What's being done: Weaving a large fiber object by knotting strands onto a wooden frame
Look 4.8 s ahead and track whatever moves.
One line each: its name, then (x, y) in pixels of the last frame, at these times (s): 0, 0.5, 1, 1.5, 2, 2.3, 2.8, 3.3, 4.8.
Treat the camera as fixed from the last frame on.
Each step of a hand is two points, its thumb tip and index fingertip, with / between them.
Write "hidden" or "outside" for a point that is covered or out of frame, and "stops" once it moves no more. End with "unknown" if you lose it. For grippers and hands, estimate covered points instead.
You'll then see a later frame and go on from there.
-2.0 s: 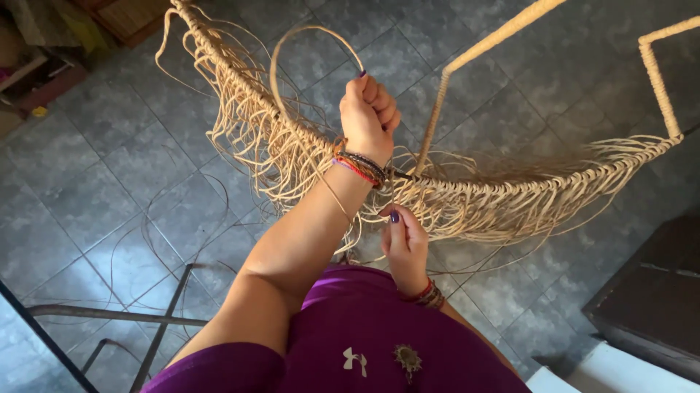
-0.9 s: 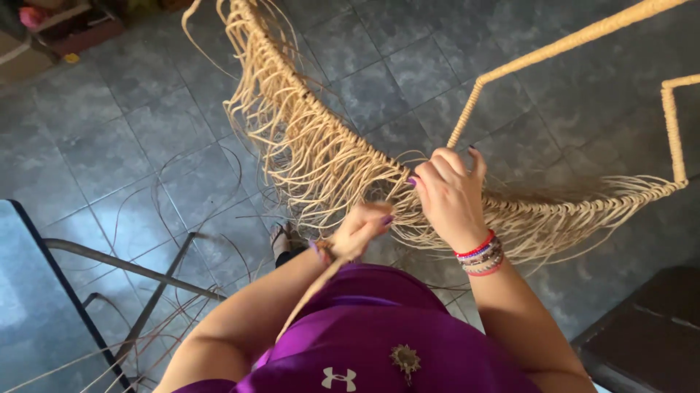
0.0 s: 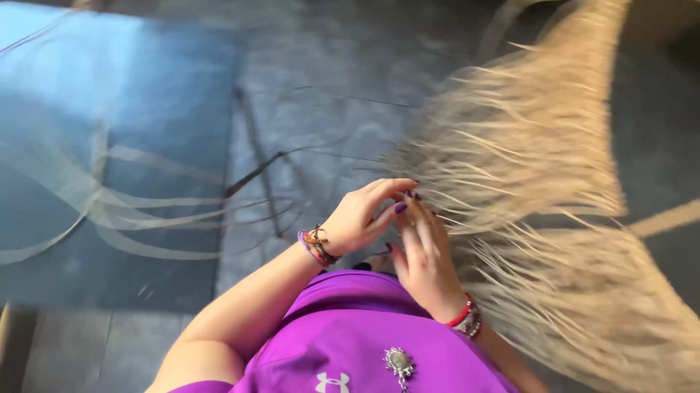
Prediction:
tan fiber strand: hidden (81, 172) (54, 139) (81, 192) (91, 140) (108, 215) (175, 194) (210, 281) (408, 258)
left hand: (402, 206)/(416, 185) (141, 216)/(147, 197) (159, 194)/(205, 179) (7, 201)/(25, 200) (218, 192)/(227, 182) (110, 167)/(111, 163) (280, 246)/(284, 263) (206, 193)/(230, 211) (366, 341)/(361, 347)
right hand: (390, 243)/(397, 211) (204, 217)/(186, 193) (148, 154)/(132, 151) (231, 110)/(228, 119) (177, 150)/(176, 158) (206, 213)/(216, 223) (247, 211)/(245, 215) (345, 241)/(337, 239) (422, 282)/(413, 287)

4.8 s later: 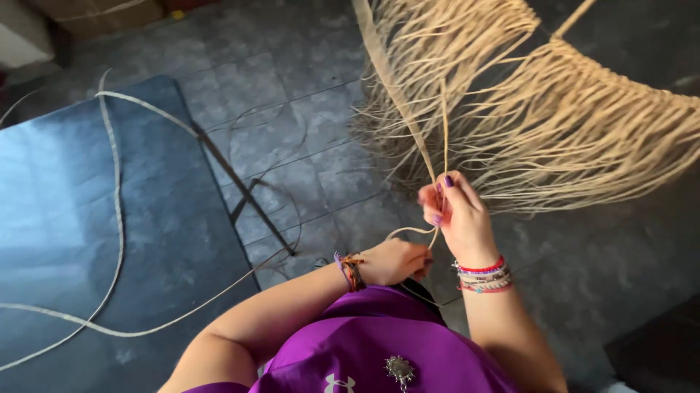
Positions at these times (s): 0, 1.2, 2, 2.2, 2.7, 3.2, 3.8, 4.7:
tan fiber strand: (427, 158) (522, 128) (524, 94) (515, 91) (512, 118) (489, 118) (490, 111) (500, 89)
left hand: (427, 263)/(425, 270) (540, 96)/(553, 103) (517, 110)/(546, 66) (449, 78)/(485, 73) (505, 136)/(513, 115) (482, 129)/(513, 65) (478, 115)/(490, 101) (480, 61)/(483, 61)
right hand: (446, 180)/(442, 188) (526, 145)/(516, 152) (514, 113)/(510, 113) (554, 120)/(548, 119) (513, 120)/(512, 122) (506, 123)/(501, 126) (489, 118)/(487, 120) (523, 126)/(519, 122)

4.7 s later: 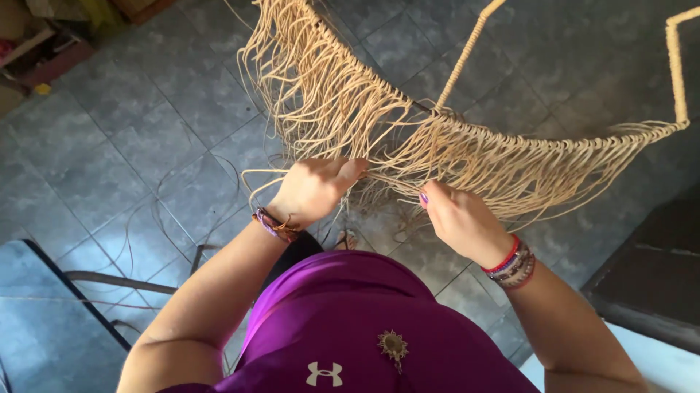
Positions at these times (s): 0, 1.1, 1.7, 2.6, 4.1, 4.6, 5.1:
tan fiber strand: (392, 182) (402, 118) (423, 144) (404, 111) (405, 114) (418, 128) (423, 129)
left hand: (355, 176)/(359, 168) (408, 136)/(403, 138) (428, 125)/(428, 127) (358, 97)/(338, 109) (361, 89)/(372, 86) (258, 96)/(258, 84) (418, 100)/(431, 120)
right hand: (431, 206)/(426, 199) (423, 109)/(415, 101) (422, 159)/(429, 167) (434, 144)/(422, 144) (421, 146)/(409, 143) (418, 143)/(403, 139) (434, 136)/(425, 134)

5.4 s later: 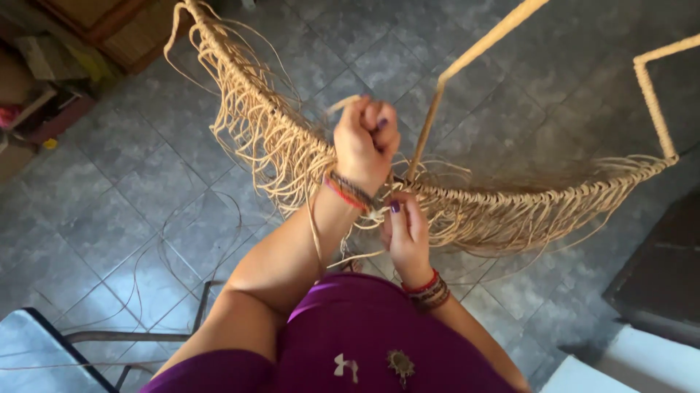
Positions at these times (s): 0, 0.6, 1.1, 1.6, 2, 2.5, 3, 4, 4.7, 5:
tan fiber strand: (315, 224) (325, 177) (279, 260) hidden hidden hidden hidden hidden hidden hidden
tan fiber strand: hidden hidden hidden hidden (41, 378) (41, 378) outside outside outside outside
left hand: (368, 99)/(364, 130) (366, 80)/(365, 109) (381, 229)/(374, 251) (308, 275)/(333, 262) outside outside outside outside outside outside
right hand: (397, 205)/(388, 205) (390, 221)/(378, 224) (383, 216)/(378, 217) (352, 277)/(356, 268) outside outside (5, 378)/(10, 383) outside outside outside

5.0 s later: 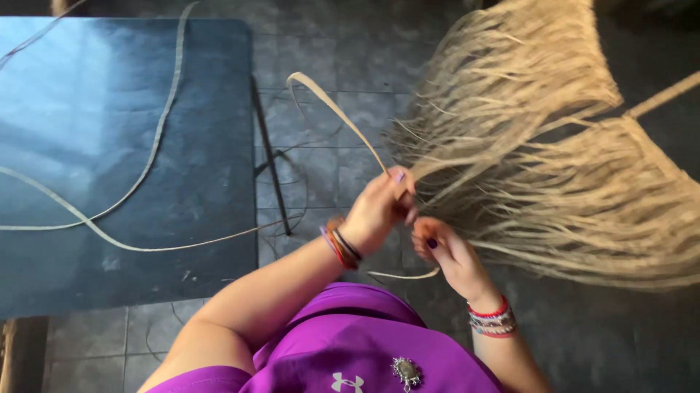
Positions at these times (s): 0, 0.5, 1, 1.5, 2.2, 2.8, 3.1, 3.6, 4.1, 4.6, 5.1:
tan fiber strand: (377, 162) (492, 311) (501, 322) (540, 287) (509, 220) (531, 241) (512, 257) (509, 220) (547, 181) (568, 154) (559, 148)
left hand: (399, 173)/(412, 186) (464, 320)/(466, 309) (509, 256)/(519, 274) (547, 267)/(561, 269) (487, 125)/(498, 137) (462, 187)/(466, 185) (486, 259)/(540, 217) (470, 206)/(502, 176) (500, 167)/(509, 155) (524, 125)/(532, 123) (538, 109)/(538, 110)
right hand: (431, 239)/(422, 230) (530, 268)/(498, 258) (542, 324)/(511, 315) (535, 293)/(510, 306) (538, 306)/(531, 301) (577, 314)/(559, 310) (524, 276)/(522, 279) (547, 274)/(539, 272) (582, 209)/(574, 206) (612, 175)/(598, 177) (585, 197)/(574, 193)

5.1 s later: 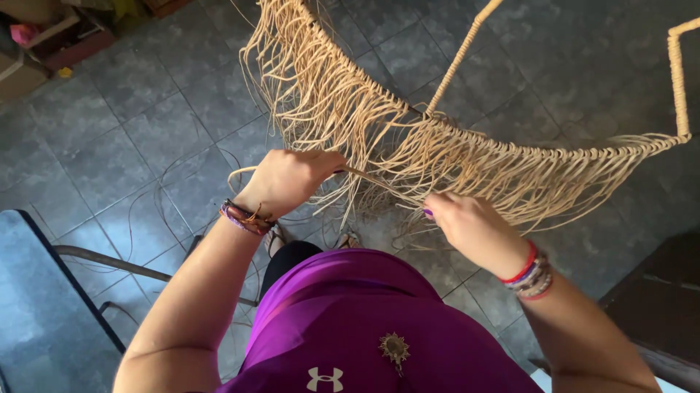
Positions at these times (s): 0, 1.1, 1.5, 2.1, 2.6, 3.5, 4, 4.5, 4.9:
tan fiber strand: (383, 186) (402, 113) (415, 130) (432, 125) (411, 122) (424, 130) (428, 132) (413, 127) (414, 128)
left hand: (332, 167)/(336, 166) (403, 154)/(407, 114) (405, 156)/(404, 153) (430, 108)/(420, 110) (386, 144)/(385, 140) (363, 93)/(362, 95) (393, 105)/(394, 99) (353, 97)/(350, 95) (343, 85)/(345, 75)
right hand: (438, 213)/(428, 212) (421, 99)/(420, 103) (422, 133)/(433, 101) (438, 139)/(441, 122) (429, 145)/(418, 149) (422, 140)/(407, 143) (422, 139)/(408, 142) (416, 140)/(401, 143) (411, 139)/(400, 141)

